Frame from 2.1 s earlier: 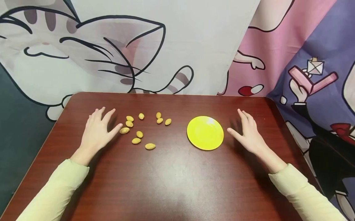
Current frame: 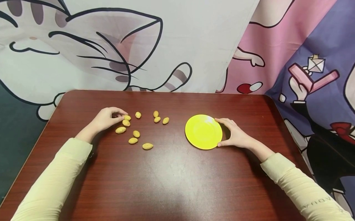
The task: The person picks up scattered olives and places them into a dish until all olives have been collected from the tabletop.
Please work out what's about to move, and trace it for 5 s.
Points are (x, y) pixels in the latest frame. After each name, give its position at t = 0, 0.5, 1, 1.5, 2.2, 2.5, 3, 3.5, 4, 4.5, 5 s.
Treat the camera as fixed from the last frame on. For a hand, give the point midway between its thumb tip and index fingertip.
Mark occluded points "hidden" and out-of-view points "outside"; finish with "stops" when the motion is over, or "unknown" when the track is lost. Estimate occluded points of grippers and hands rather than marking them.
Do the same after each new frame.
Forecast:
yellow olive: (127, 117) (127, 116) (135, 111) (151, 114) (179, 119) (189, 122) (202, 128) (205, 131) (205, 132) (203, 135) (203, 135)
left hand: (124, 117) (124, 115) (131, 111) (148, 113) (177, 120) (190, 122) (203, 128) (207, 131) (206, 132) (199, 126) (183, 116)

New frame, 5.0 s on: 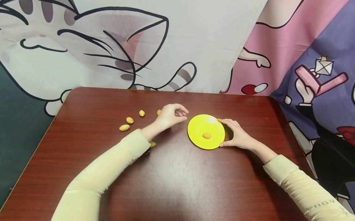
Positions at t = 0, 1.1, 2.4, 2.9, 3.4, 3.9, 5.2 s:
yellow olive: hidden (170, 119) (184, 118) (197, 126) (200, 132) stops
left hand: (186, 116) (170, 118) (185, 119) (197, 127) (202, 133) (202, 134) (184, 124)

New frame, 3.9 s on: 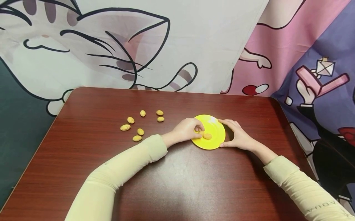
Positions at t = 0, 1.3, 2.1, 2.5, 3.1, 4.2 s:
left hand: (203, 134) (184, 124) (160, 129) (152, 135) (151, 144) (157, 141)

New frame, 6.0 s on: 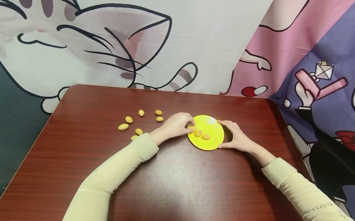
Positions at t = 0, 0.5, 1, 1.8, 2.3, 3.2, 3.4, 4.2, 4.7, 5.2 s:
yellow olive: (160, 119) (160, 119) (160, 119) (160, 119) (160, 119) (160, 119) (160, 119) (160, 119) (162, 119) (169, 117)
left hand: (193, 129) (196, 131) (197, 132) (189, 122) (176, 115) (160, 116) (160, 116) (160, 119) (163, 119) (170, 118)

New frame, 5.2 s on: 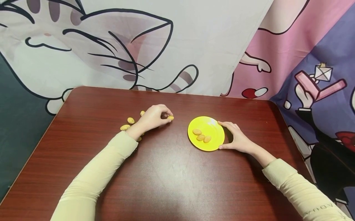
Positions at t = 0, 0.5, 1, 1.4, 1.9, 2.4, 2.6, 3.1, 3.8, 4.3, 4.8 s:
yellow olive: (170, 118) (183, 117) (194, 121) (202, 126) (205, 131) stops
left hand: (171, 118) (184, 118) (195, 122) (203, 126) (207, 131) (207, 133) (206, 132) (197, 124) (180, 117) (169, 113) (163, 111)

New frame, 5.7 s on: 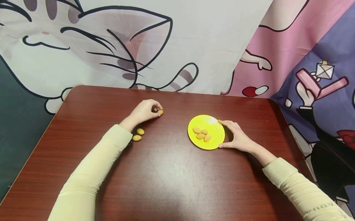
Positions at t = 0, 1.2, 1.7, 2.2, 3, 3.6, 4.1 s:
yellow olive: (160, 112) (167, 113) (177, 114) (190, 116) (202, 123) (202, 126) (202, 128)
left hand: (160, 112) (167, 114) (177, 115) (191, 117) (203, 124) (203, 127) (203, 127)

